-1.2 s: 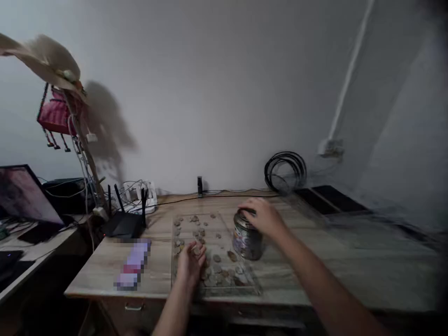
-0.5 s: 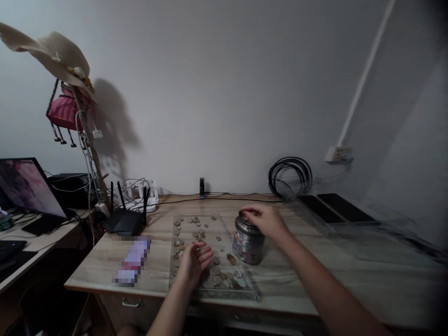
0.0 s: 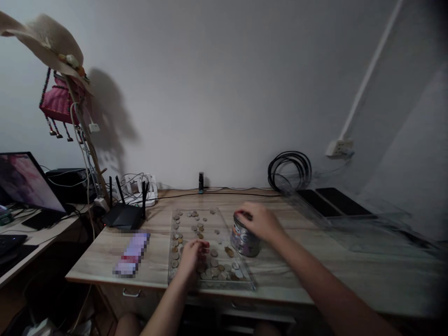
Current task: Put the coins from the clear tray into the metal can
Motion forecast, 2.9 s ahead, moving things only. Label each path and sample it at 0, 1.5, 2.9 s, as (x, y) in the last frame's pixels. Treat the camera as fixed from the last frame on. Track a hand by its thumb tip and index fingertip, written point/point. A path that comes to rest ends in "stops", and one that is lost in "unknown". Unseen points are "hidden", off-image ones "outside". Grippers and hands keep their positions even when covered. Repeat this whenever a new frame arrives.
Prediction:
left hand: (203, 243)/(208, 244) (200, 267)/(206, 266) (199, 271)/(204, 267)
right hand: (237, 216)/(233, 217) (224, 231)/(219, 232) (250, 208)/(246, 209)

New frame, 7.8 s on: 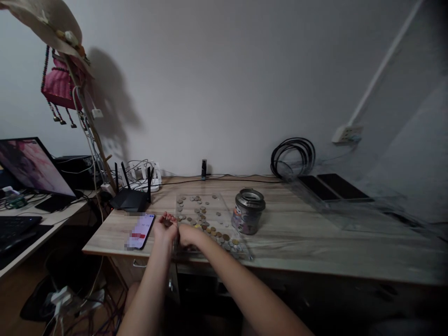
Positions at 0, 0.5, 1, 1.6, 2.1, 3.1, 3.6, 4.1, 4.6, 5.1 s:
handful of mixed coins: (167, 223) (171, 225) (200, 230) (203, 233) hidden hidden (204, 237) stops
silver coin: hidden hidden hidden hidden hidden (209, 227) (242, 194) hidden hidden hidden
silver coin: hidden hidden hidden hidden hidden hidden hidden (211, 225) (210, 224) (253, 194)
left hand: (165, 217)/(164, 214) (171, 218)/(170, 215) (199, 222)/(201, 220) (205, 221)/(210, 222) unknown
right hand: (185, 250)/(182, 251) (190, 242)/(187, 242) (200, 220)/(199, 226) (255, 193)/(252, 195) (206, 230)/(204, 226) (226, 208)/(224, 207) (242, 194)/(236, 194) (252, 194)/(247, 196) (211, 224)/(207, 224) (255, 192)/(252, 194)

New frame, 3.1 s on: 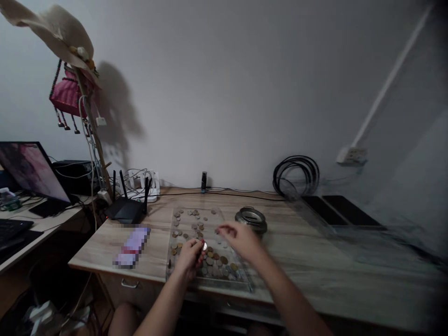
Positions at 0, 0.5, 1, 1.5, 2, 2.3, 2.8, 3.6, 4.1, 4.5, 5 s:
silver coin: (204, 246) (241, 212) hidden hidden hidden hidden hidden hidden hidden hidden hidden
silver coin: hidden hidden (207, 245) (205, 243) (252, 213) hidden hidden hidden hidden hidden hidden
silver coin: hidden hidden hidden hidden hidden (202, 242) (210, 232) hidden hidden hidden hidden
left hand: (205, 239)/(202, 247) (210, 251)/(212, 248) (208, 241)/(208, 249) (206, 243)/(207, 246) (205, 249)/(205, 240) (205, 239)/(208, 246) (203, 242)/(208, 243) (203, 238)/(202, 245) (199, 241)/(203, 240) (204, 243)/(205, 238) (199, 239)/(201, 234)
right hand: (224, 227)/(221, 225) (240, 213)/(234, 212) (252, 213)/(246, 214) (207, 244)/(203, 243) (255, 211)/(252, 213) (250, 212)/(246, 212) (214, 230)/(211, 231) (229, 222)/(226, 222) (234, 216)/(231, 217) (249, 211)/(244, 211) (212, 233)/(207, 232)

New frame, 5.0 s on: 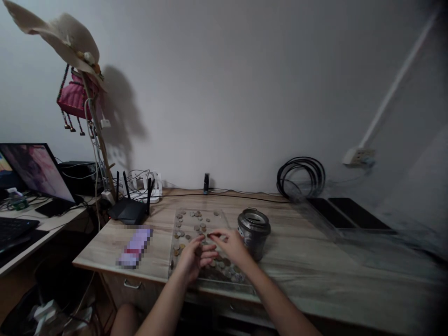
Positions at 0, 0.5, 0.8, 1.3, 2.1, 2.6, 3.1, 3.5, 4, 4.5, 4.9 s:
handful of gold and silver coins: hidden hidden hidden hidden hidden hidden hidden (210, 266) (210, 266) (210, 263) (203, 274)
left hand: (202, 240)/(204, 235) (198, 239)/(203, 238) (191, 234)/(201, 235) (199, 237)/(206, 242) (203, 246)/(209, 241) (199, 241)/(207, 240) (192, 234)/(205, 239) (201, 240)/(208, 239) (205, 251)/(202, 240) (201, 271)/(201, 272) (199, 274)/(200, 275)
right hand: (215, 234)/(210, 233) (254, 214)/(250, 214) (203, 251)/(199, 248) (207, 243)/(206, 246) (247, 210)/(244, 210) (250, 214)/(247, 212) (206, 256)/(201, 257) (256, 212)/(249, 211) (215, 248)/(216, 246) (212, 275)/(213, 271) (209, 278)/(210, 275)

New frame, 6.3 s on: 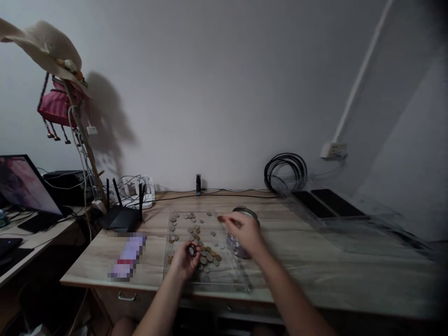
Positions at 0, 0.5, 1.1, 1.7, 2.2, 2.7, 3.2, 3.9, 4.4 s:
handful of gold and silver coins: (191, 250) (195, 255) (193, 259) hidden hidden hidden hidden hidden hidden
gold coin: (221, 218) (241, 212) hidden hidden hidden hidden hidden hidden hidden
silver coin: hidden hidden (199, 251) (243, 214) hidden hidden hidden hidden hidden
silver coin: hidden hidden hidden (202, 247) (205, 247) (241, 214) hidden hidden hidden
left hand: (193, 242)/(194, 243) (199, 241)/(201, 251) (198, 239)/(202, 255) (204, 244)/(205, 255) (206, 248)/(208, 253) (202, 243)/(207, 254) (202, 249)/(206, 249) (205, 247)/(206, 256) (203, 251)/(206, 251)
right hand: (225, 217)/(220, 219) (243, 212)/(240, 212) (206, 238)/(205, 241) (245, 212)/(243, 213) (208, 242)/(206, 243) (244, 212)/(241, 213) (207, 240)/(204, 244) (243, 212)/(242, 215) (206, 246)/(202, 248)

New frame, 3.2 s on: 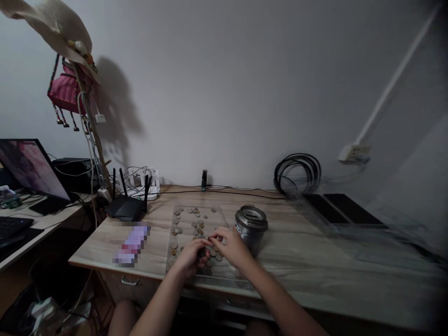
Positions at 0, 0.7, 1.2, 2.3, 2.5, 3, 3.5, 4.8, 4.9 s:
handful of gold and silver coins: hidden hidden hidden hidden (201, 257) (200, 254) hidden (193, 251) (193, 250)
left hand: (207, 244)/(210, 244) (210, 242)/(209, 250) (208, 245)/(210, 245) (204, 239)/(206, 248) (204, 247)/(208, 244) (207, 245)/(207, 241) (208, 247)/(205, 231) (190, 232)/(197, 232) (190, 232)/(198, 232)
right hand: (212, 235)/(209, 239) (252, 210)/(250, 213) (211, 241)/(206, 242) (204, 246)/(201, 246) (226, 226)/(222, 226) (254, 211)/(251, 212) (206, 247)/(201, 247) (201, 246)/(196, 247) (212, 231)/(208, 233)

